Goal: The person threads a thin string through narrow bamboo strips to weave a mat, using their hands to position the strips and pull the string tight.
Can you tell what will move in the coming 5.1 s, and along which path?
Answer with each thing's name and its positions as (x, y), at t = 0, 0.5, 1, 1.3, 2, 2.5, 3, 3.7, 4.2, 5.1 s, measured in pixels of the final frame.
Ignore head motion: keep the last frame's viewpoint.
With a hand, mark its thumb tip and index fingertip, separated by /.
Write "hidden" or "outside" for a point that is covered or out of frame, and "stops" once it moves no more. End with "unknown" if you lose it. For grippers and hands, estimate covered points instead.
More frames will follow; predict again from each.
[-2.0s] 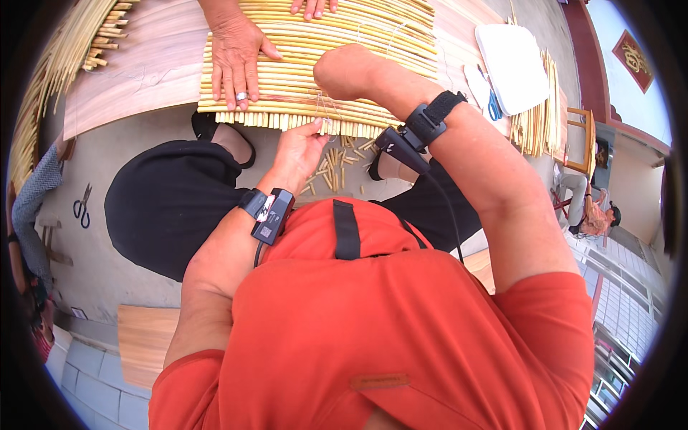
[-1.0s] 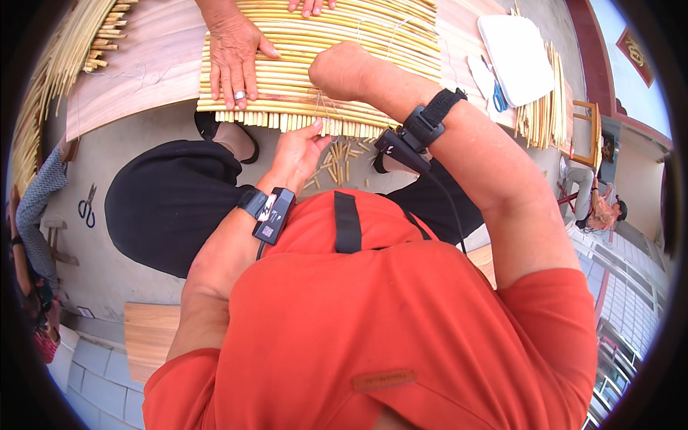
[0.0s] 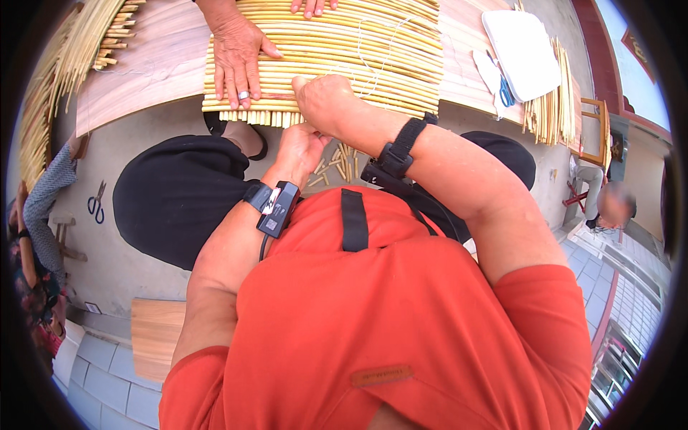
thin white string: (371, 64) (361, 65) (361, 65) (361, 65) (339, 56) (318, 73) (332, 70) (348, 62) (352, 62) (331, 69)
long metal needle: hidden hidden hidden hidden hidden (388, 141) (483, 160) (391, 48) (450, 113) (463, 124)
left hand: (323, 118)/(322, 108) (270, 109)/(267, 122) (262, 113)/(267, 114) (264, 113)/(265, 115) (272, 120)/(271, 114) (322, 128)/(315, 116) (332, 111)/(345, 110) (325, 139)/(326, 135) (330, 114)/(329, 116) (338, 149)/(336, 145)
right hand: (318, 109)/(312, 90) (319, 162)/(321, 172) (314, 121)/(303, 131) (324, 131)/(309, 132) (331, 126)/(322, 130) (397, 141)/(401, 140) (479, 158)/(478, 157) (395, 55)/(394, 55) (455, 120)/(451, 122) (456, 127)/(453, 127)

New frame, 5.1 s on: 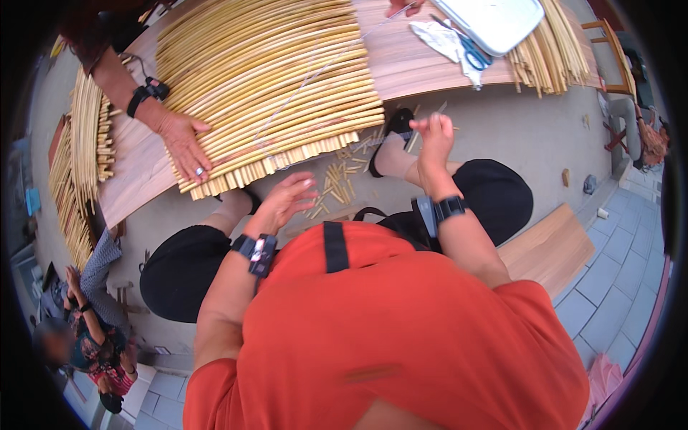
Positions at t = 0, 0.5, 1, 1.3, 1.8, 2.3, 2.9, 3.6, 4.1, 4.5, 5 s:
thin white string: (282, 107) (280, 157) (277, 141) (272, 125) (267, 120) (285, 134) (284, 135) (284, 134) (292, 133) (282, 135) (291, 137)
long metal needle: (441, 110) (350, 163) (291, 127) (291, 199) hidden hidden hidden hidden hidden hidden hidden
left hand: (308, 182)/(311, 176) (269, 178)/(278, 178) (282, 192)/(287, 188) (272, 179)/(270, 170) (265, 158)/(270, 158) (276, 163)/(278, 156) (263, 156)/(269, 157) (259, 166)/(253, 162) (272, 175)/(269, 171) (264, 155)/(270, 148) (260, 187)/(257, 183)
right hand: (434, 116)/(431, 118) (355, 175)/(359, 177) (292, 152)/(290, 144) (293, 190)/(299, 186) (300, 143)/(302, 138) (300, 146)/(301, 138) (300, 144)/(304, 141) (298, 144)/(294, 131) (300, 142)/(305, 140) (296, 143)/(293, 132) (296, 142)/(294, 133)

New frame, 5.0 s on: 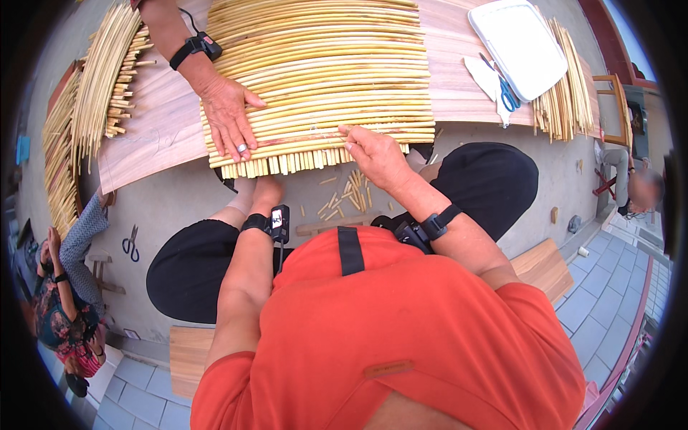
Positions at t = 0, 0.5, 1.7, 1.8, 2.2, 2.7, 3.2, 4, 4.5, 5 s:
thin white string: (317, 138) (320, 140) (311, 143) (310, 145) (300, 161) (296, 165) (288, 144) (347, 184) (402, 309) (254, 143)
long metal needle: hidden hidden hidden hidden hidden hidden hidden (369, 226) (361, 195) (349, 154)
left hand: (275, 182)/(272, 179) (293, 174)/(291, 167) (307, 166)/(303, 167) (308, 166)/(304, 167) (301, 169)/(303, 172) (287, 171)/(292, 175) (266, 149)/(264, 153) (270, 130)/(269, 126) (251, 113)/(269, 102) outside
right hand: (350, 144)/(348, 135) (351, 144)/(353, 141) (339, 159)/(339, 153) (339, 159)/(339, 152) (338, 155)/(336, 149) (338, 157)/(334, 150) (337, 157)/(335, 155) (375, 229)/(378, 226) unknown

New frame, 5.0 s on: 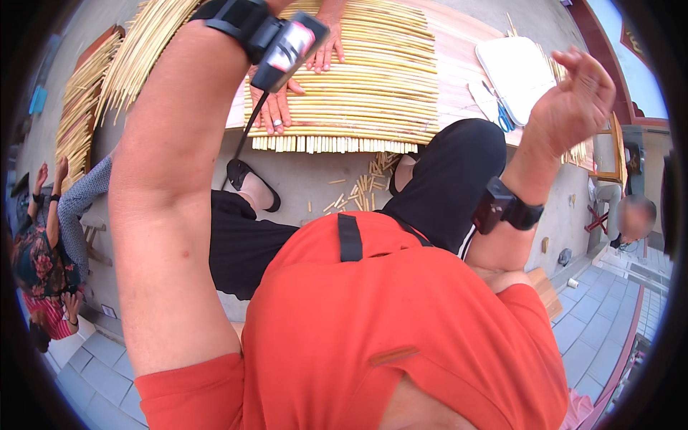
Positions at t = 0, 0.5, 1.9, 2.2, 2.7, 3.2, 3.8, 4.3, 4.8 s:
thin white string: (317, 91) (324, 92) (381, 114) (348, 109) (352, 99) (319, 89) (313, 85) (315, 88) (310, 79)
long metal needle: (372, 135) (367, 93) hidden hidden (393, 118) (328, 117) (321, 116) hidden hidden
left hand: outside (216, 102)/(203, 98) (239, 140)/(259, 128) (242, 137)/(253, 129) (242, 135)/(253, 131) (250, 134)/(262, 131) (252, 133)/(263, 132) (252, 133)/(263, 132) (260, 137)/(294, 133)
right hand: (595, 65)/(586, 57) (365, 93)/(366, 92) (437, 104)/(437, 110) (417, 131)/(418, 134) (397, 118)/(399, 120) (330, 113)/(329, 116) (328, 103)/(327, 105) (316, 118)/(321, 119) (317, 111)/(319, 115)

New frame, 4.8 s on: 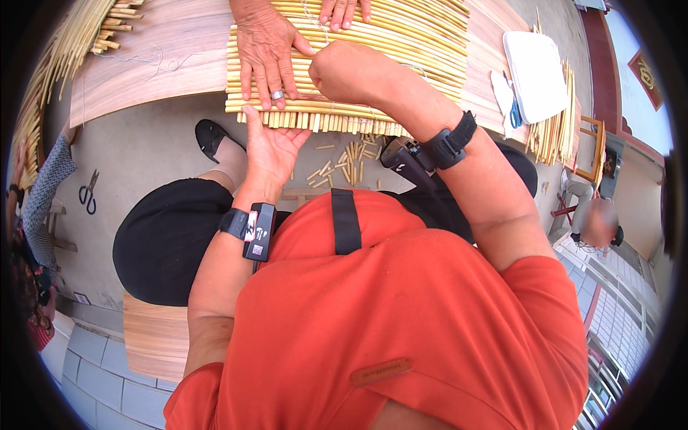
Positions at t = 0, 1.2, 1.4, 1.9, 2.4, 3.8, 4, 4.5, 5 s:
thin white string: (325, 34) (317, 22) (315, 21) (315, 20) (315, 21) (320, 35) (319, 31) (319, 33) (325, 41)
long metal needle: hidden hidden hidden hidden hidden (334, 84) (332, 92) (332, 94) (334, 102)
left hand: (245, 104)/(286, 97) (252, 99)/(288, 98) (252, 100)/(286, 96) (255, 104)/(286, 101) (253, 105)/(284, 103) (281, 93)/(278, 93) stops
right hand: (328, 79)/(328, 83) (316, 92)/(324, 80) (315, 89)/(322, 79) (319, 95)/(325, 85) (315, 93)/(321, 85) (353, 64)/(348, 66) (342, 78)/(340, 82) (341, 76)/(341, 80) (342, 86)/(343, 90)

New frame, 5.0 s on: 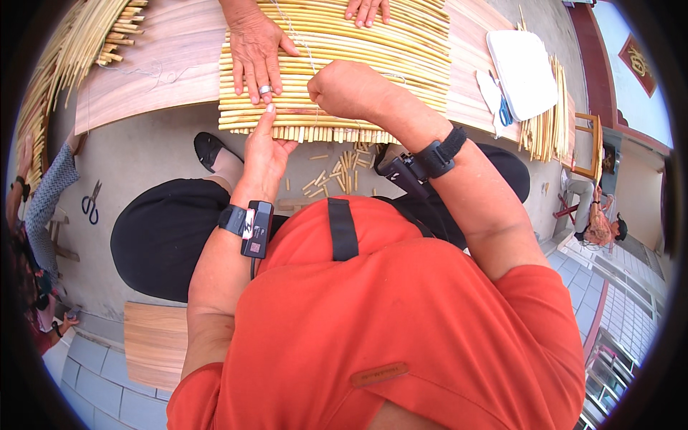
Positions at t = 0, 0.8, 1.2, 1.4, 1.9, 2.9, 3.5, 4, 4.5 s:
thin white string: (308, 54) (305, 50) (305, 49) (302, 45) (301, 44) (309, 59) (335, 99) (335, 99) (329, 104)
left hand: (271, 106)/(275, 103) (271, 106)/(278, 106) (271, 107)/(278, 107) (271, 106)/(276, 105) (272, 106)/(274, 104) (272, 107)/(276, 107) (260, 117)/(270, 118) (254, 126)/(263, 127) (284, 141)/(281, 131)
right hand: (324, 94)/(326, 98) (318, 95)/(317, 99) (317, 93)/(318, 97) (313, 90)/(316, 94) (307, 98)/(312, 96) (298, 110)/(294, 91) (297, 145)/(292, 130) (302, 160)/(297, 148) (309, 180)/(310, 180)

